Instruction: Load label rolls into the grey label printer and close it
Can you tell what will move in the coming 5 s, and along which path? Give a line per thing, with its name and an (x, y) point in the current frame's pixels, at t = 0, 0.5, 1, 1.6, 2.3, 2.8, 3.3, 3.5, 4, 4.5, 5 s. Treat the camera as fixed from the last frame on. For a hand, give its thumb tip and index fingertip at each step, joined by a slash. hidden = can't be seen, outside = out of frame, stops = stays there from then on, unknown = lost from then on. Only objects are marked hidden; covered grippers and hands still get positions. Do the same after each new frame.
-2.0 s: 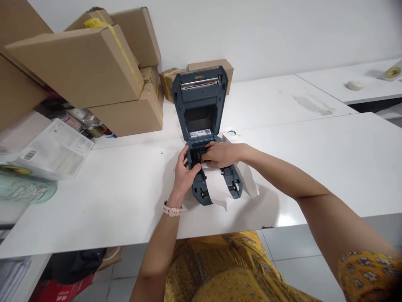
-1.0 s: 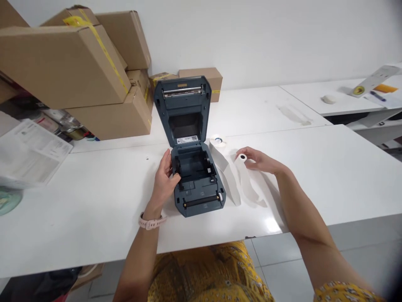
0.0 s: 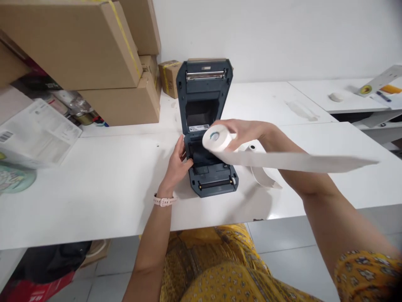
grey label printer with hinged lid: (202, 122) (202, 122) (202, 122) (202, 122) (202, 122) (209, 127) (211, 155) stops
large wide label roll: (218, 139) (205, 154) (205, 151) (206, 152) (210, 152) stops
left hand: (197, 158)/(183, 133) (195, 159)/(182, 134) (197, 158)/(185, 134) (198, 156)/(186, 135) (201, 162)/(187, 137) (221, 207)/(225, 193) (197, 178)/(182, 159) (203, 174)/(185, 156) (200, 206)/(203, 215) (217, 204)/(208, 215) (172, 152)/(179, 158)
right hand: (223, 153)/(210, 137) (203, 166)/(197, 152) (212, 184)/(203, 168) (207, 199)/(203, 177) (239, 131)/(236, 107) (255, 73)/(219, 85) (238, 184)/(226, 168) (237, 186)/(224, 171) (238, 185)/(216, 173) (235, 182)/(220, 172) (213, 183)/(211, 175)

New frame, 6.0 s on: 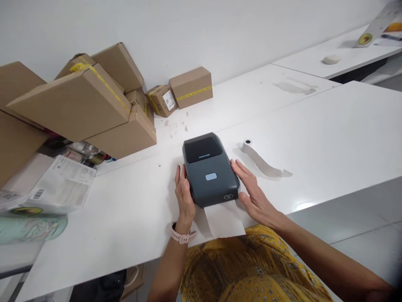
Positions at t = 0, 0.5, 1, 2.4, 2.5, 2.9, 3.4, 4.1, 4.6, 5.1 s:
grey label printer with hinged lid: (209, 169) (209, 170) (206, 156) (194, 141) stops
small narrow label roll: (247, 146) (247, 146) (247, 146) (247, 146) (247, 146) hidden hidden (247, 148) (213, 165) (211, 168)
large wide label roll: (201, 163) (201, 163) (201, 163) (201, 163) (201, 163) (205, 161) (239, 133) (229, 142) stops
left hand: (184, 178)/(185, 165) (183, 181)/(188, 170) (172, 167)/(180, 158) (195, 170)/(188, 159) (195, 170)/(188, 160) (193, 171)/(178, 152) (192, 170)/(180, 153) (193, 170)/(182, 154) (193, 171)/(183, 155) (195, 170)/(186, 157)
right hand: (238, 194)/(233, 164) (238, 188)/(232, 165) (230, 171)/(233, 132) (200, 105)/(194, 93) (199, 114)/(191, 103) (206, 173)/(184, 152) (240, 135)/(228, 106) (249, 148)/(241, 143) (216, 168)/(205, 156) (208, 170)/(200, 164)

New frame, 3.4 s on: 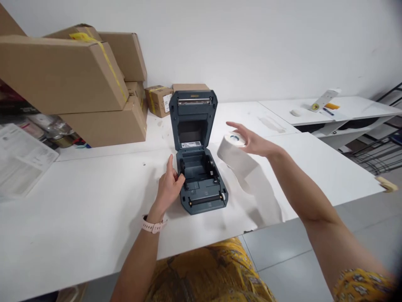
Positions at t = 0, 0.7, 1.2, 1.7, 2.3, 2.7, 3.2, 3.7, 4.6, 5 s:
grey label printer with hinged lid: (195, 148) (195, 148) (195, 148) (195, 148) (195, 148) (195, 148) (195, 148) (195, 148) (202, 172) (202, 170)
small narrow label roll: hidden (233, 163) (203, 172) (198, 175) (197, 177) (198, 176) (198, 176) (199, 177) hidden hidden
large wide label roll: (233, 148) (220, 154) stops
left hand: (181, 174)/(172, 154) (182, 174)/(174, 156) (182, 175)/(174, 157) (183, 174)/(176, 159) (185, 174)/(178, 159) (187, 173)/(178, 158) (188, 173)/(178, 158) (209, 202)/(210, 188) (194, 213)/(182, 192) (199, 192)/(180, 172)
right hand: (233, 150)/(227, 123) (236, 163)/(228, 158) (207, 175)/(198, 162) (196, 176)/(189, 170) (202, 206)/(194, 196) (201, 209)/(193, 197) (201, 210)/(193, 198) (224, 146)/(217, 131) (222, 196)/(212, 181) (223, 197)/(212, 183)

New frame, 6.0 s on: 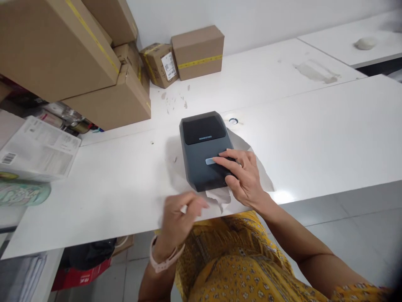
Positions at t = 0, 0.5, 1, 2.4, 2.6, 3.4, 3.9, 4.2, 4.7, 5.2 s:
grey label printer with hinged lid: (207, 150) (207, 150) (206, 146) (197, 115) stops
small narrow label roll: hidden hidden hidden (207, 152) (207, 152) (261, 129) (256, 133) (253, 134) (248, 137) (248, 137)
large wide label roll: (232, 124) (232, 124) (232, 124) (232, 124) (232, 124) (232, 124) (232, 124) (238, 117) (205, 141) (203, 141)
left hand: (200, 191)/(205, 207) (176, 149)/(178, 145) (175, 159)/(179, 143) (192, 164)/(199, 156) (190, 163)/(198, 157) (183, 161)/(194, 159) stops
right hand: (226, 176)/(213, 159) (212, 177)/(209, 164) (236, 170)/(232, 125) (203, 148)/(205, 151) (202, 153)/(202, 152) (261, 135)/(258, 127) (242, 134)/(235, 115) (237, 120)/(234, 107) (205, 154)/(198, 133) (200, 159)/(194, 140)

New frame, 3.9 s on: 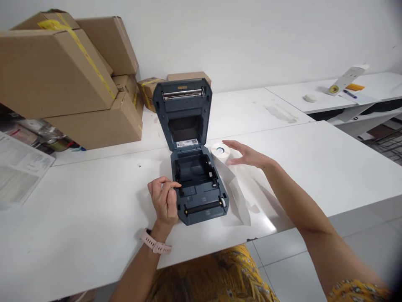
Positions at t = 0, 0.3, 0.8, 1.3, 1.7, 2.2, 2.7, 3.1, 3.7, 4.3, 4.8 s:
grey label printer with hinged lid: (190, 148) (190, 148) (190, 148) (190, 148) (190, 148) (190, 148) (190, 148) (189, 144) (196, 176) (197, 173) (197, 177)
large wide label roll: (220, 154) (224, 148) (194, 168) stops
left hand: (170, 190)/(181, 186) (168, 191)/(181, 186) (168, 191)/(181, 187) (169, 191)/(181, 186) (170, 190)/(181, 187) (172, 189)/(182, 186) (203, 227)/(208, 215) (198, 237)/(203, 221) (185, 196)/(166, 176) (188, 198)/(172, 173) (202, 237)/(200, 257)
right hand: (228, 163)/(221, 145) (224, 151)/(220, 139) (194, 182)/(187, 161) (189, 187)/(183, 167) (198, 235)/(188, 199) (194, 234)/(189, 199) (222, 169)/(207, 158) (216, 72)/(193, 86) (221, 196)/(216, 187) (221, 199)/(221, 166) (223, 214)/(213, 184)

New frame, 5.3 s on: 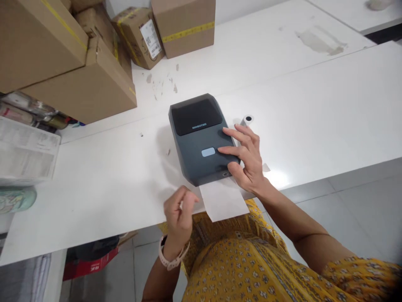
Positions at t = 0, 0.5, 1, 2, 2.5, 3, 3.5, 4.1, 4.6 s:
grey label printer with hinged lid: (202, 139) (202, 139) (202, 139) (188, 101) (185, 101) stops
small narrow label roll: (247, 122) (247, 122) (247, 122) (247, 122) (247, 122) (247, 122) (247, 122) (247, 122) (264, 108)
large wide label roll: (197, 132) (197, 132) (197, 132) (197, 132) (196, 133) (202, 125) (231, 93) (224, 107) (224, 107)
left hand: (191, 189)/(195, 206) (164, 152)/(171, 155) (169, 164)/(173, 145) (182, 142)/(175, 134) (184, 143)/(176, 129) stops
right hand: (227, 164)/(215, 151) (200, 170)/(203, 166) (245, 164)/(233, 136) outside (194, 142)/(186, 126) (207, 142)/(182, 115) (230, 94)/(229, 74) (247, 98)/(239, 85) (275, 100)/(250, 91)

